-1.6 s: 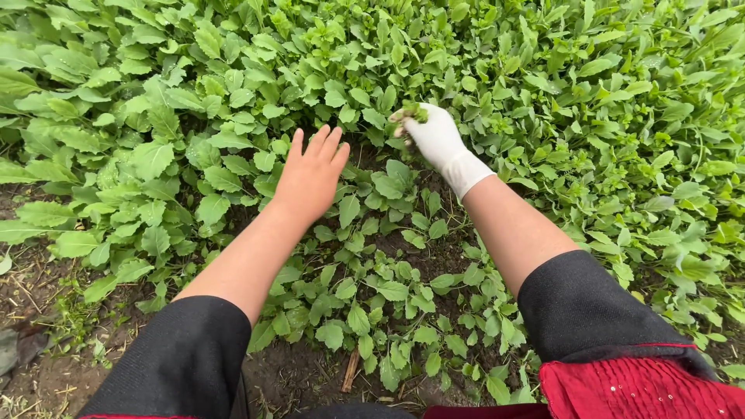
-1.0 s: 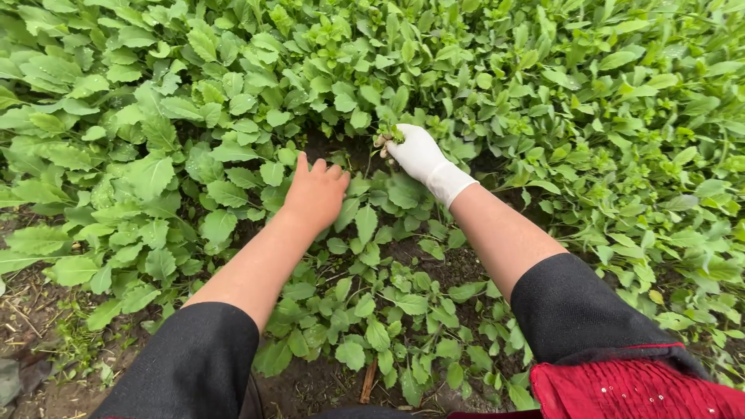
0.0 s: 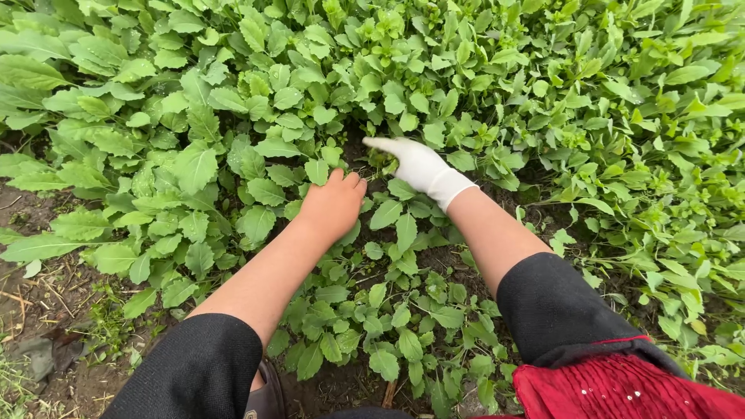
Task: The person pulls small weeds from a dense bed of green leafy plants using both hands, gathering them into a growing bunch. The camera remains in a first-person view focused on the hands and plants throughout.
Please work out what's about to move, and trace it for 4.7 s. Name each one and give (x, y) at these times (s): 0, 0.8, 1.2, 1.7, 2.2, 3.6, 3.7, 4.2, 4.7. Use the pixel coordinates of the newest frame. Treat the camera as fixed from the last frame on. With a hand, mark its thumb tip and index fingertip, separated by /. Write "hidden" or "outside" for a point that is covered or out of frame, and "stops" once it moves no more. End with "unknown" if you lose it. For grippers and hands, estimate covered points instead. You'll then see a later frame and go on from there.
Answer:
bunch of small green weeds: (397, 154) (416, 142) (437, 119) (452, 123) (423, 178) (386, 170) (385, 178) (435, 128) (482, 124)
left hand: (361, 199)/(360, 186) (370, 197)/(372, 182) (394, 199)/(418, 170) (425, 247)/(449, 223) (426, 255)/(439, 231) (388, 240)/(390, 221) (389, 241)/(392, 221) (395, 223)/(388, 214) (419, 184)/(427, 158)
right hand: (391, 172)/(367, 143) (404, 144)/(408, 143) (426, 118)/(423, 117) (425, 132)/(422, 134) (420, 190)/(423, 185) (391, 182)/(386, 184) (396, 178)/(385, 176) (432, 133)/(429, 129) (460, 130)/(453, 127)

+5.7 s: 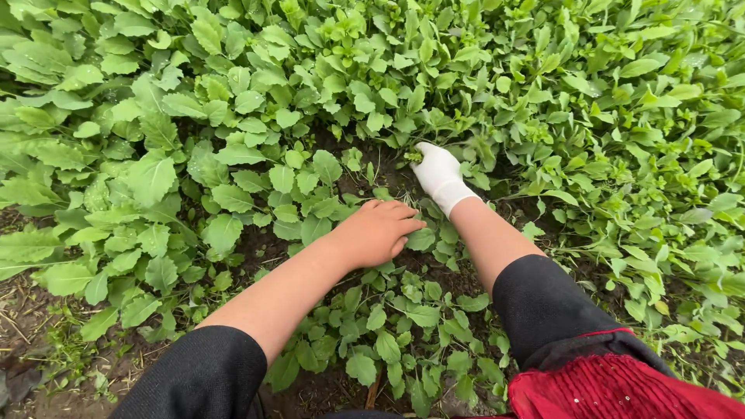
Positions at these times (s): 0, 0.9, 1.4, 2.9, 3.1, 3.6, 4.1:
bunch of small green weeds: (412, 156) (411, 159) (479, 123) (549, 119) (566, 126) (570, 123) (574, 119)
left hand: (403, 240)/(418, 227) (397, 223)/(408, 213) (435, 198)/(439, 178) (502, 139)/(522, 106) (551, 131)/(595, 116) (617, 151)/(638, 139) (563, 117)/(568, 121)
right hand: (413, 162)/(415, 150) (418, 163)/(417, 158) (470, 134)/(478, 120) (536, 135)/(536, 141) (545, 143)/(546, 147) (533, 136)/(532, 133) (540, 130)/(547, 124)

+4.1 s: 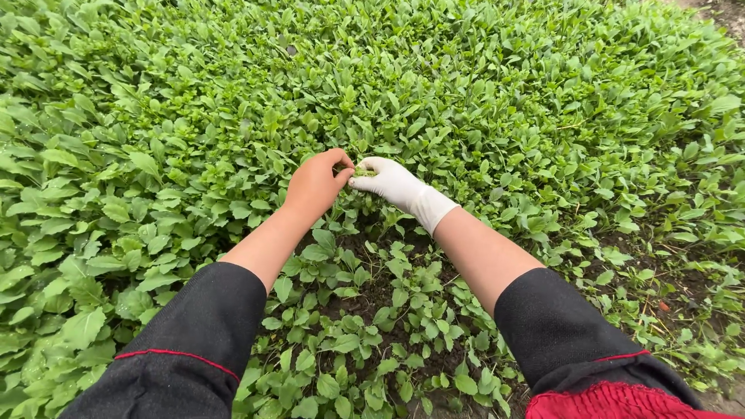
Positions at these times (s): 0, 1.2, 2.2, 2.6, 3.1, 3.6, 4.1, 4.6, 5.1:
bunch of small green weeds: (360, 170) (366, 160) (316, 164) (314, 166) (299, 159) (214, 179) (263, 168) (252, 169) (199, 203)
left hand: (346, 171)/(351, 172) (390, 176)/(357, 146) (315, 168)/(307, 163) (315, 166)/(302, 164) (307, 163)/(306, 165) (236, 186)/(210, 183) (267, 173)/(264, 176) (254, 173)/(249, 181) (200, 210)/(194, 209)
right hand: (350, 183)/(357, 179) (383, 123)/(368, 151) (377, 126)/(333, 153) (399, 116)/(345, 137) (363, 143)/(350, 147) (301, 174)/(298, 178) (311, 185)/(299, 195) (280, 181)/(286, 190) (241, 211)/(233, 209)

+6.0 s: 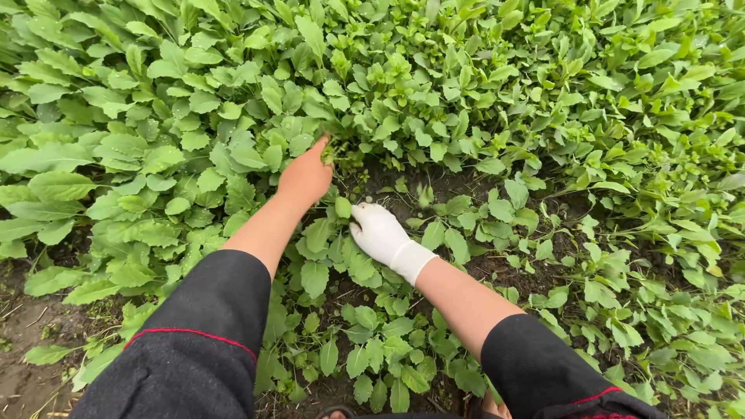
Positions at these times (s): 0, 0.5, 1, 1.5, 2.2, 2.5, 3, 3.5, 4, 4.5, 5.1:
bunch of small green weeds: (331, 152) (328, 151) (321, 153) (326, 151) (321, 150) (325, 147) (326, 148) (306, 148) (306, 155) stops
small tuft of weed sprigs: hidden hidden hidden hidden hidden (369, 172) (392, 169) (371, 174) (369, 150) (355, 145) (350, 149)
left hand: (329, 164)/(325, 141) (330, 164)/(323, 138) (327, 166)/(315, 144) (332, 163)/(319, 141) (328, 162)/(316, 139) (331, 160)/(319, 138) (335, 160)/(322, 141) (315, 164)/(299, 148) stops
right hand: (352, 225)/(351, 218) (380, 182)/(375, 174) (360, 175)/(366, 171) (374, 165)/(372, 163) (350, 170)/(352, 171) (365, 176)/(367, 174) (379, 173)/(379, 169) (359, 180)/(359, 175) (355, 150)/(366, 153) (330, 152)/(346, 144) (348, 166)/(342, 135)

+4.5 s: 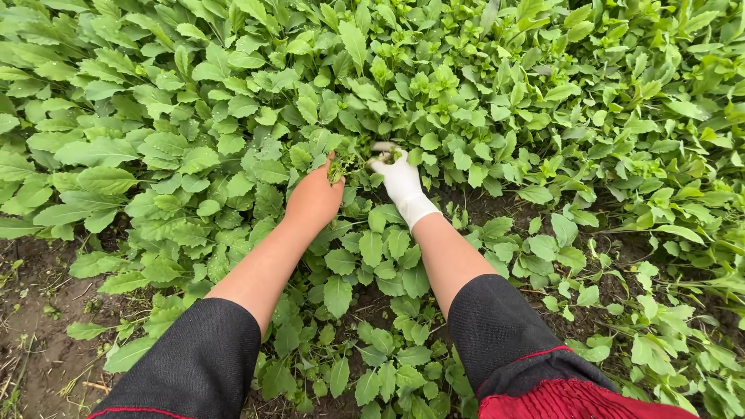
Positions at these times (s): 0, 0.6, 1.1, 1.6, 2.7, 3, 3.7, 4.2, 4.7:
bunch of small green weeds: (338, 169) (337, 168) (338, 168) (337, 168) (340, 142) (315, 114) (383, 130) (321, 95) (319, 102)
small tuft of weed sprigs: (390, 156) (385, 159) (382, 164) (396, 155) (432, 116) (452, 113) hidden hidden hidden
left hand: (346, 183)/(331, 164) (347, 181)/(330, 165) (348, 180)/(332, 164) (348, 180)/(331, 163) (352, 156)/(338, 140) (325, 133)/(320, 125) (410, 155)/(376, 122) (343, 102)/(352, 100) (340, 104)/(343, 104)
right hand: (363, 162)/(381, 153) (381, 177)/(378, 144) (369, 177)/(365, 157) (375, 160)/(395, 153) (429, 110)/(420, 110) (469, 96)/(443, 88) (474, 94)/(384, 95) (473, 107)/(399, 104) (431, 144)/(419, 142)

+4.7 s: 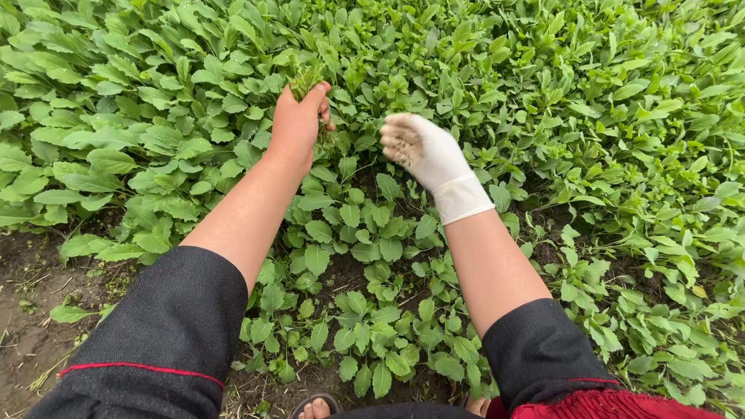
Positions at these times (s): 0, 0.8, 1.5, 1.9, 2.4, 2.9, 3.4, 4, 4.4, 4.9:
bunch of small green weeds: (306, 85) (305, 119) (290, 104) (303, 101) (301, 91) (338, 97) (346, 116) (265, 97) (249, 146) (272, 186)
single thin weed seedling: hidden hidden (382, 86) (394, 49) (385, 52) (373, 93) hidden hidden hidden hidden
left hand: (322, 87)/(325, 88) (328, 131)/(295, 126) (308, 108)/(289, 114) (318, 105)/(321, 112) (318, 94)/(323, 104) (369, 110)/(332, 85) (359, 132)/(359, 121) (281, 103)/(277, 108) (257, 159)/(259, 169) (280, 198)/(287, 197)
right hand: (394, 118)/(385, 119) (372, 145)/(363, 146) (410, 91)/(381, 84) (434, 72)/(403, 72) (426, 59)/(378, 82) (388, 92)/(362, 97) (372, 108)/(359, 120) (412, 111)/(393, 106) (302, 190)/(281, 188) (351, 169)/(355, 151)

